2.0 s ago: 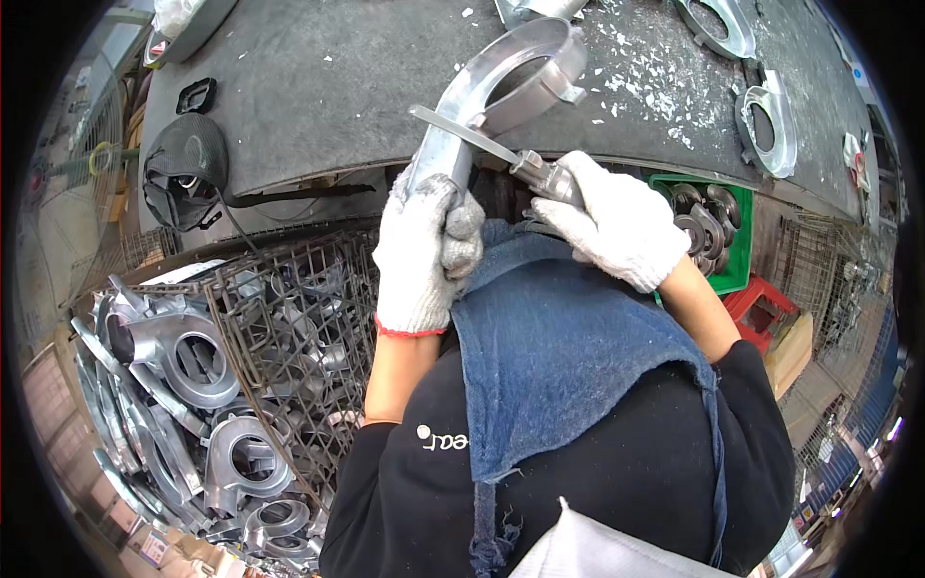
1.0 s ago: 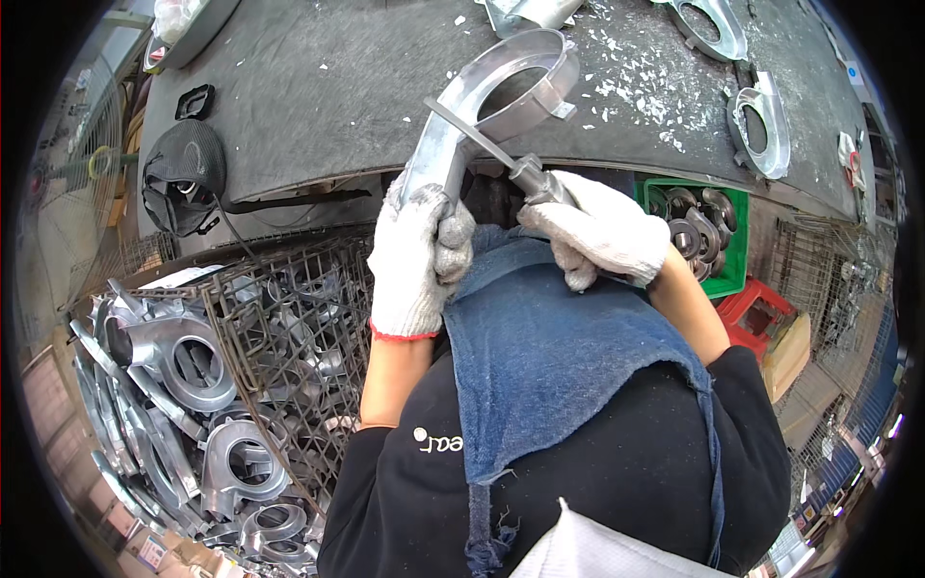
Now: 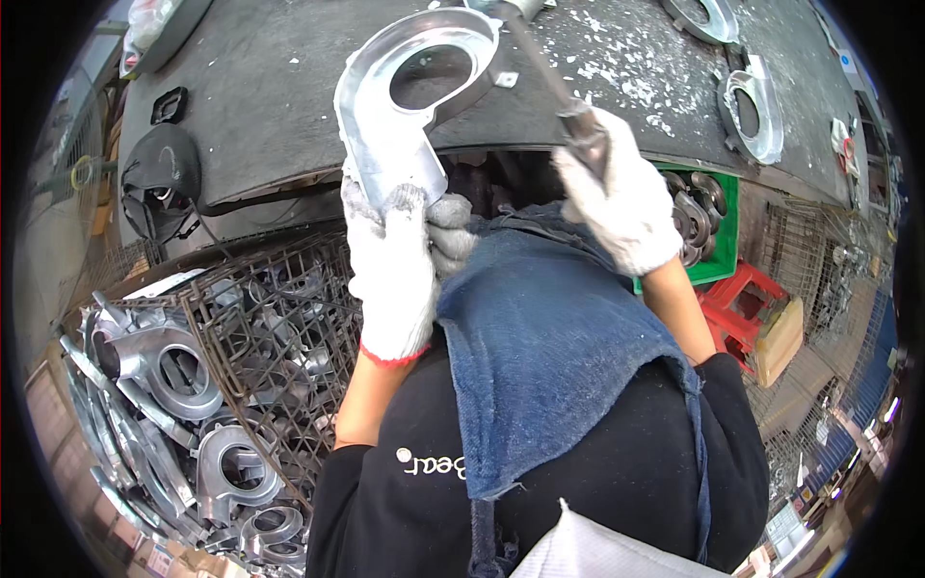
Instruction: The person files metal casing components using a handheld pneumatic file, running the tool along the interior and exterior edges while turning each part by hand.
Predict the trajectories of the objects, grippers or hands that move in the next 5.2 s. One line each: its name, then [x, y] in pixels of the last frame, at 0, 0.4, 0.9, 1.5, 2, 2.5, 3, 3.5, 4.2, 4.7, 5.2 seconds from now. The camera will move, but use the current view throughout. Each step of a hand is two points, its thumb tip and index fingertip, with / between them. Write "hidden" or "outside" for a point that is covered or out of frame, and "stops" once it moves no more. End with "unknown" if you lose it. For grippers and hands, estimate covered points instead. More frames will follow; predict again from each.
pneumatic file: [580, 124] [620, 133] [569, 174] [531, 204] [537, 161] [541, 157] [531, 179] [524, 202] [531, 205] [520, 195] [537, 225]
silver metal casing: [408, 101] [401, 95] [476, 149] [408, 141] [373, 173] [329, 164] [381, 150] [384, 131] [432, 169] [438, 172] [432, 163]
left hand: [419, 186]/[412, 168] [442, 157]/[422, 125] [484, 116]/[475, 85] [452, 168]/[447, 122] [458, 155]/[432, 158] [437, 174]/[411, 160] [442, 145]/[431, 109] [446, 139]/[427, 100] [423, 208]/[433, 163] [421, 222]/[424, 167] [444, 215]/[452, 130]
right hand: [562, 160]/[583, 111] [594, 157]/[607, 134] [565, 209]/[563, 179] [529, 240]/[530, 219] [530, 190]/[554, 169] [531, 185]/[555, 167] [524, 219]/[536, 175] [524, 248]/[519, 194] [527, 247]/[531, 196] [519, 234]/[523, 178] [528, 265]/[532, 202]

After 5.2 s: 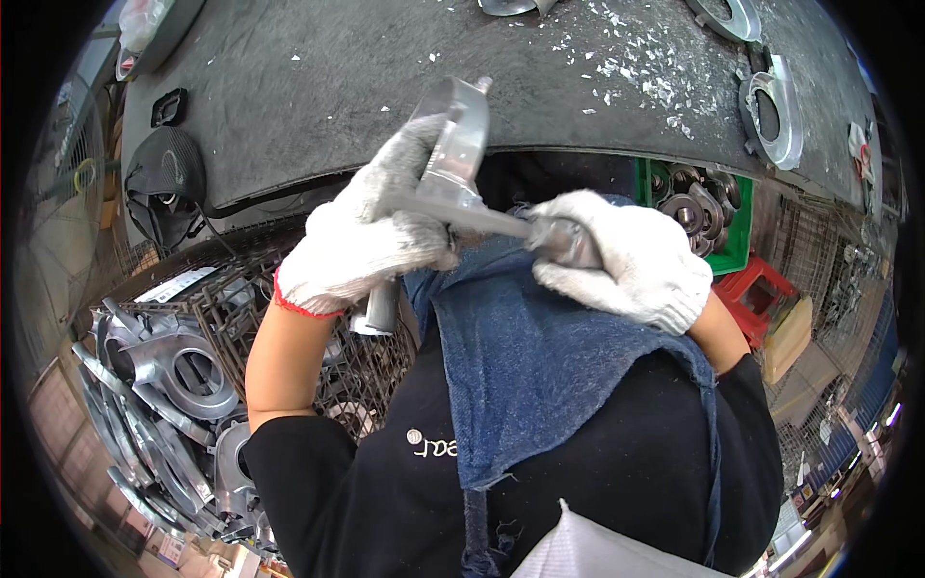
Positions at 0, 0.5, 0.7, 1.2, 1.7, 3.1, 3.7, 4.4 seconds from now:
pneumatic file: [552, 236] [531, 151] [533, 171] [522, 190] [533, 200] [524, 239] [529, 184] [568, 199]
silver metal casing: [445, 176] [449, 155] [444, 162] [429, 173] [435, 170] [373, 196] [363, 223] [349, 190]
left hand: [459, 238]/[465, 135] [456, 203]/[456, 152] [447, 207]/[440, 164] [443, 251]/[433, 184] [464, 238]/[450, 183] [469, 225]/[427, 167] [494, 192]/[461, 175] [500, 220]/[461, 162]
right hand: [542, 277]/[547, 211] [536, 184]/[529, 104] [533, 216]/[519, 128] [525, 238]/[517, 186] [532, 223]/[522, 151] [510, 290]/[518, 229] [523, 213]/[532, 147] [553, 241]/[544, 177]

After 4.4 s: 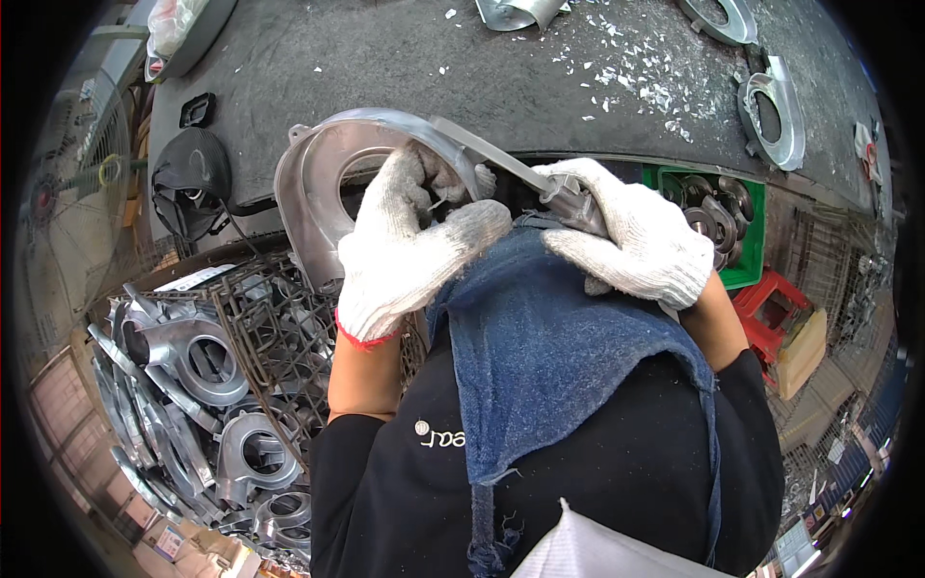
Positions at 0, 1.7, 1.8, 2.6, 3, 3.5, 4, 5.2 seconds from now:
pneumatic file: [564, 197] [585, 212] [585, 214] [544, 199] [528, 224] [557, 238] [563, 244] [581, 166]
silver metal casing: [361, 185] [458, 159] [458, 160] [450, 188] [449, 175] [449, 168] [446, 152] [477, 145]
left hand: [498, 214]/[463, 163] [484, 226]/[479, 146] [487, 230]/[478, 152] [468, 270]/[469, 213] [457, 261]/[458, 189] [452, 245]/[442, 162] [469, 251]/[439, 162] [515, 236]/[502, 146]
right hand: [548, 235]/[542, 178] [569, 254]/[567, 185] [568, 253]/[566, 185] [553, 229]/[540, 198] [546, 230]/[538, 184] [557, 250]/[554, 208] [562, 262]/[559, 219] [575, 182]/[583, 138]

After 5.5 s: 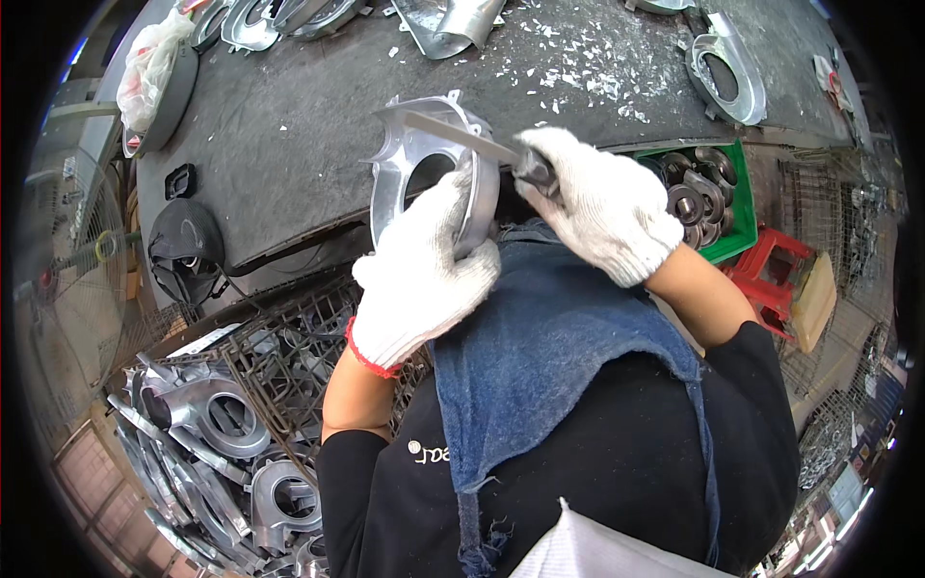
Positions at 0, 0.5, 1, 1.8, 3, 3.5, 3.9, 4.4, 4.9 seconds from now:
pneumatic file: [530, 166] [521, 194] [508, 197] [518, 233] [504, 258] [520, 255] [527, 257] [513, 208] [522, 200]
silver metal casing: [431, 171] [413, 192] [409, 202] [417, 204] [417, 231] [427, 227] [387, 228] [405, 237] [379, 235]
left hand: [477, 245]/[473, 188] [456, 280]/[455, 234] [440, 305]/[444, 254] [472, 314]/[449, 239] [466, 287]/[440, 241] [465, 263]/[434, 206] [470, 284]/[375, 198] [496, 255]/[406, 188] [485, 248]/[380, 182]
right hand: [529, 185]/[527, 139] [516, 212]/[511, 173] [507, 234]/[505, 201] [534, 239]/[505, 197] [507, 271]/[504, 240] [518, 274]/[519, 239] [524, 285]/[525, 250] [517, 226]/[527, 199] [517, 222]/[526, 179]

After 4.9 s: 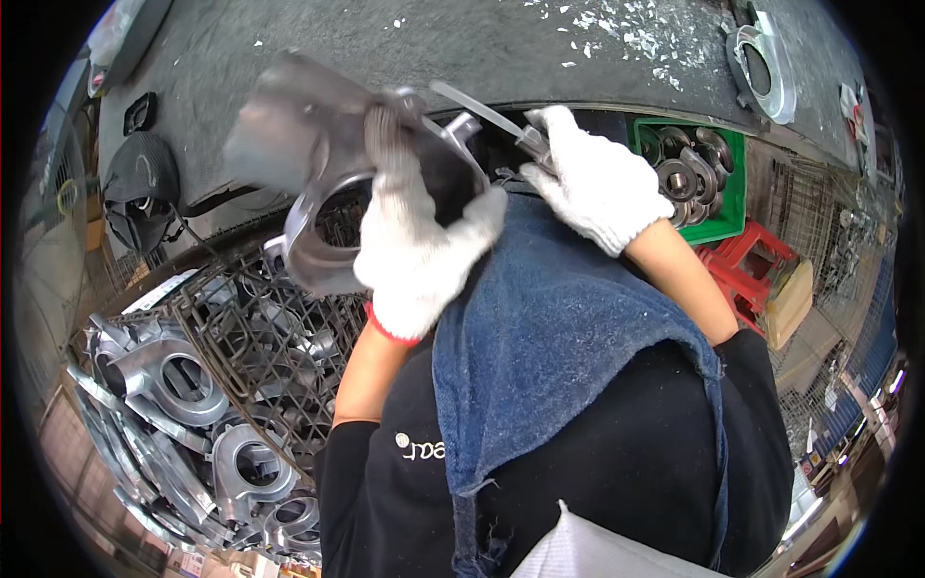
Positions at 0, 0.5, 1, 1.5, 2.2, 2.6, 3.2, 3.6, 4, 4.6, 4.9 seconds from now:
pneumatic file: [533, 144] [567, 164] [574, 172] [555, 161] [544, 158] [580, 152] [520, 193] [517, 170] [514, 131] [525, 98] [491, 98]
silver metal casing: [361, 166] [366, 130] [378, 126] [400, 122] [401, 121] [436, 138] [433, 171] [428, 162] [424, 156] [436, 168] [436, 163]
left hand: [488, 194]/[371, 101] [467, 202]/[360, 70] [445, 147]/[386, 68] [469, 175]/[393, 83] [487, 170]/[392, 75] [473, 237]/[430, 105] [447, 251]/[443, 191] [448, 251]/[451, 168] [458, 236]/[438, 148] [450, 231]/[428, 160] [459, 225]/[435, 156]
right hand: [526, 168]/[540, 123] [549, 205]/[552, 143] [550, 210]/[554, 145] [538, 192]/[545, 130] [531, 205]/[533, 149] [569, 187]/[567, 135] [532, 201]/[527, 170] [527, 176]/[522, 152] [526, 156]/[517, 144] [522, 123]/[529, 77] [518, 105]/[512, 69]

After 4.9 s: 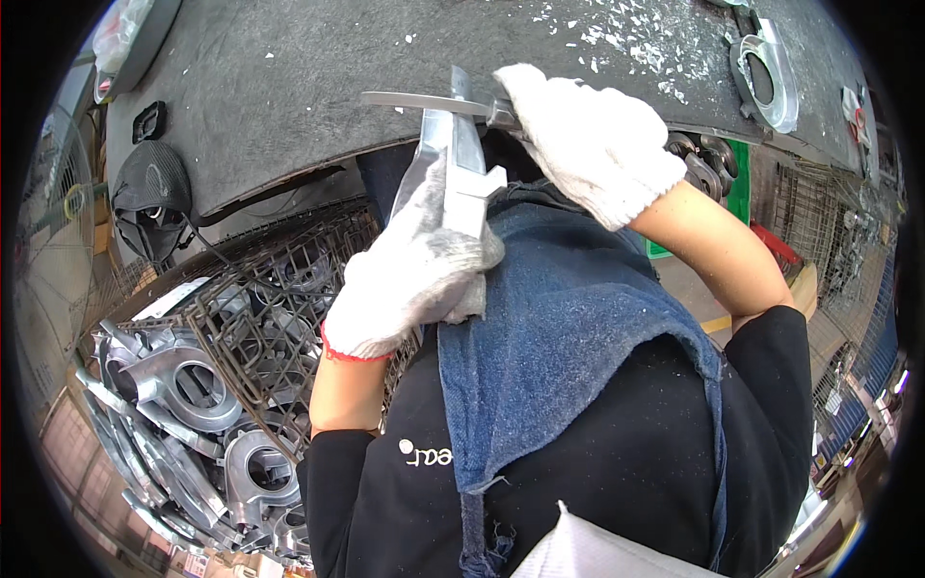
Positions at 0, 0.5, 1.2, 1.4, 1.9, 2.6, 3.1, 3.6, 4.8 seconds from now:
pneumatic file: [503, 116] [508, 132] [509, 151] [492, 155] [513, 128] [509, 134] [518, 195] [569, 134] [721, 200]
silver metal casing: [451, 181] [435, 191] [427, 201] [420, 207] [427, 208] [419, 200] [421, 196] [362, 217] hidden
left hand: [474, 243]/[448, 172] [430, 252]/[418, 186] [406, 306]/[411, 218] [406, 316]/[415, 234] [403, 311]/[416, 233] [386, 274]/[423, 209] [409, 278]/[432, 202] [393, 305]/[372, 236] outside
right hand: [528, 122]/[523, 87] [522, 146]/[519, 110] [513, 179]/[503, 141] [495, 199]/[481, 151] [533, 131]/[532, 101] [520, 143]/[521, 112] [521, 210]/[518, 172] [554, 167]/[557, 144] [694, 211]/[691, 209]

